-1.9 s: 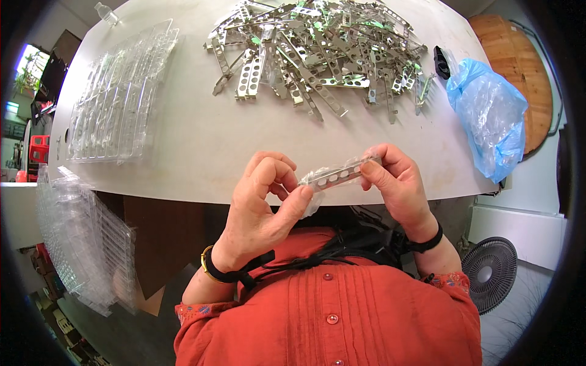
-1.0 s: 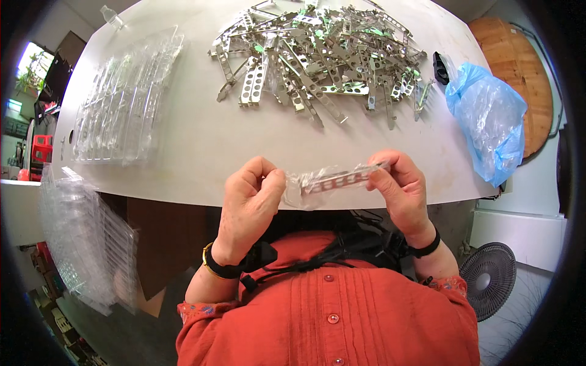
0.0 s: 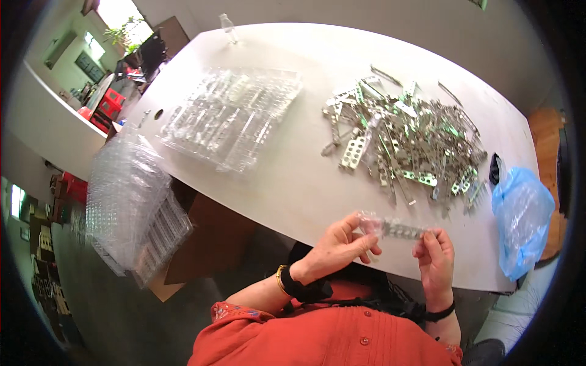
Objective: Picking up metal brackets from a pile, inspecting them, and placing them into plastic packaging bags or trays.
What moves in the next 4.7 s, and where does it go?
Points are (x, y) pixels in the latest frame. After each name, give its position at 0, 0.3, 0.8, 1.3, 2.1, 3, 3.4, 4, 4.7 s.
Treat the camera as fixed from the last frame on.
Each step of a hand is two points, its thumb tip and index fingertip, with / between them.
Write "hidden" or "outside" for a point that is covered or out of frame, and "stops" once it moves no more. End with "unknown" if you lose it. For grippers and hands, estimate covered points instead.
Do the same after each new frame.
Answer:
perforated metal bracket: (405, 231) (415, 227) (413, 228) (397, 255) (387, 264) (384, 251) (383, 255) (384, 253) (389, 246)
small clear plastic sleeve: (389, 228) (396, 224) (393, 224) (393, 256) (382, 268) (381, 253) (380, 257) (380, 256) (385, 250)
left hand: (374, 238)/(380, 225) (367, 236)/(364, 236) (343, 214)/(340, 204) (377, 263)/(378, 249) (360, 281)/(363, 265) (358, 262)/(347, 258) (354, 261)/(346, 256) (360, 256)/(369, 240) (363, 248)/(370, 225)
right hand: (430, 233)/(427, 236) (437, 231)/(435, 232) (436, 230)/(436, 233) (416, 251)/(419, 250) (413, 263)/(415, 259) (410, 254)/(408, 249) (405, 263)/(402, 256) stops

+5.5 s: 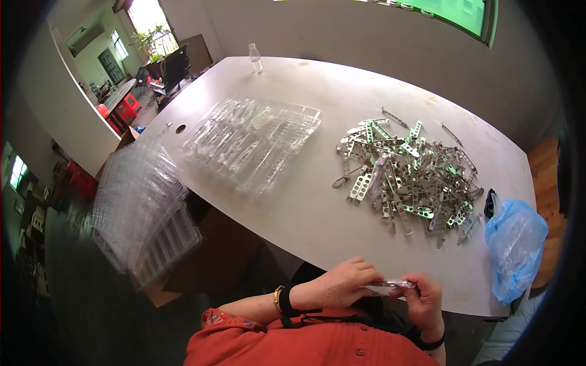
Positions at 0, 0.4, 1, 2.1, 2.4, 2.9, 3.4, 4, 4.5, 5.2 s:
perforated metal bracket: (392, 285) (390, 282) (386, 266) (268, 108) (270, 111) (272, 114) (271, 115) hidden hidden hidden
small clear plastic sleeve: (387, 287) (386, 285) (384, 268) (268, 108) (270, 111) (272, 114) (271, 115) hidden hidden hidden
left hand: (367, 293)/(382, 280) (367, 288)/(378, 274) (369, 271)/(372, 267) (258, 114)/(254, 114) (260, 116)/(256, 116) (261, 120)/(257, 119) (260, 123)/(255, 121) (278, 107)/(271, 106) (360, 241)/(360, 227) (353, 259)/(353, 235)
right hand: (404, 285)/(402, 283) (405, 284)/(404, 282) (406, 281)/(411, 260) (427, 283)/(425, 278) (428, 282)/(424, 279) (429, 281)/(425, 280) (429, 281)/(424, 280) (425, 288)/(422, 281) (428, 298)/(424, 290) (488, 276)/(493, 260)

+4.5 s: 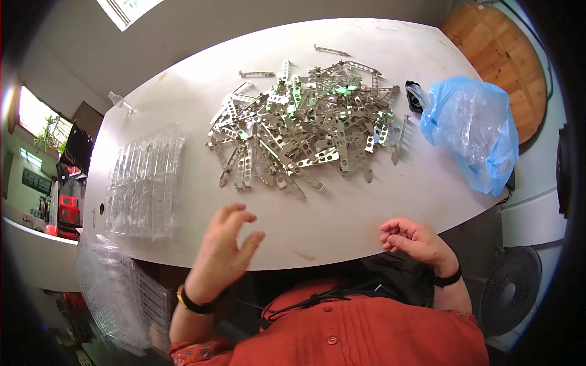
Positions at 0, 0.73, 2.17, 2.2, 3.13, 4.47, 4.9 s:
perforated metal bracket: hidden hidden hidden hidden (332, 152) (348, 173) (323, 219)
left hand: (258, 236)/(252, 221) (280, 244)/(265, 222) (278, 248)/(267, 225) (278, 248)/(267, 225) (275, 247)/(266, 225) (274, 246)/(266, 225) (305, 253)/(306, 243)
right hand: (391, 238)/(382, 231) (445, 200)/(444, 176) (313, 161)/(309, 139) (313, 163)/(309, 141) (349, 173)/(350, 152) (346, 168)/(351, 170) (325, 232)/(330, 238)

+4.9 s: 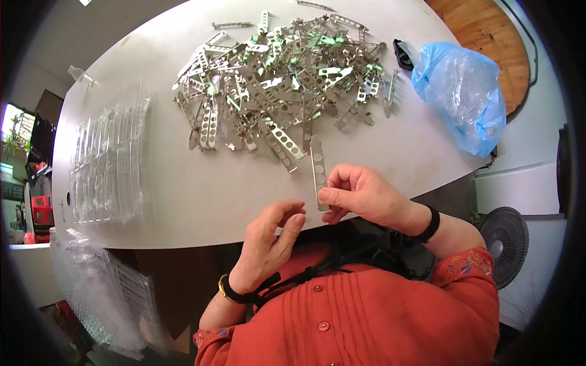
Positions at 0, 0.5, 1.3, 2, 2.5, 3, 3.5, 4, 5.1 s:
perforated metal bracket: (319, 175) (302, 195) (293, 194) (305, 185) (311, 166) (303, 176) (298, 185) (297, 185) (292, 190)
left hand: (301, 216)/(299, 204) (297, 210)/(304, 219) (265, 201)/(270, 196) (185, 262)/(188, 260) (253, 289)/(250, 283) (257, 292)/(256, 288) (253, 290)/(252, 291) (242, 298)/(243, 294) (266, 199)/(268, 188)
right hand: (323, 190)/(327, 196) (318, 199)/(319, 206) (324, 182)/(323, 180) (332, 179)/(328, 176) (339, 166)/(334, 162) (332, 172)/(328, 168) (328, 178)/(323, 176) (328, 178)/(323, 176) (327, 189)/(319, 177)

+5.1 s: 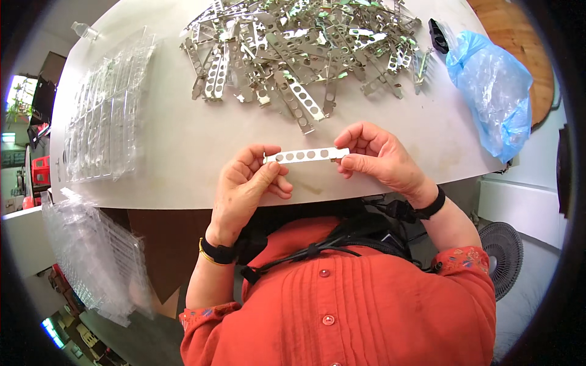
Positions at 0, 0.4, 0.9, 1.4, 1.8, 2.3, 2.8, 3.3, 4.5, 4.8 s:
left hand: (275, 162)/(278, 149) (279, 168)/(278, 153) (279, 167)/(275, 154) (279, 167)/(274, 153) (278, 167)/(275, 150) (266, 155)/(279, 151) stops
right hand: (346, 159)/(339, 145) (346, 154)/(340, 141) (349, 156)/(344, 141) (349, 156)/(344, 142) (348, 156)/(343, 143) (344, 146)/(345, 161) (343, 155)/(339, 153) (342, 155)/(335, 151) (338, 161)/(333, 159) (333, 165)/(327, 161)

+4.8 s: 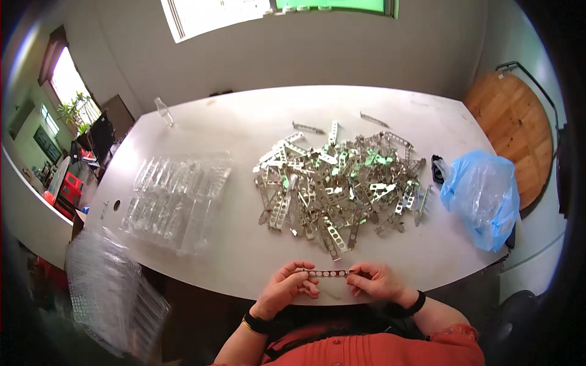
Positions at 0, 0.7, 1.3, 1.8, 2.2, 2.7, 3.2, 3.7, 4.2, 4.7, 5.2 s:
perforated metal bracket: (326, 274) (328, 265) (328, 265) (329, 275) (328, 272) (332, 257) (322, 257) hidden hidden hidden (328, 285)
left hand: (303, 272)/(312, 267) (305, 264)/(311, 256) (307, 269)/(310, 259) (309, 278)/(311, 269) (302, 267)/(304, 263) (313, 257)/(315, 254) (308, 255)/(309, 250) (307, 244)/(299, 235) (311, 248)/(305, 243) (320, 265)/(318, 262) (317, 278)/(312, 270)
right hand: (351, 280)/(346, 278) (343, 273)/(340, 267) (343, 272)/(340, 264) (347, 280)/(344, 274) (354, 273)/(350, 268) (356, 260)/(351, 254) (339, 264)/(336, 261) (329, 266)/(325, 260) (334, 259)/(332, 254) (365, 263)/(362, 260) (367, 280)/(369, 268)

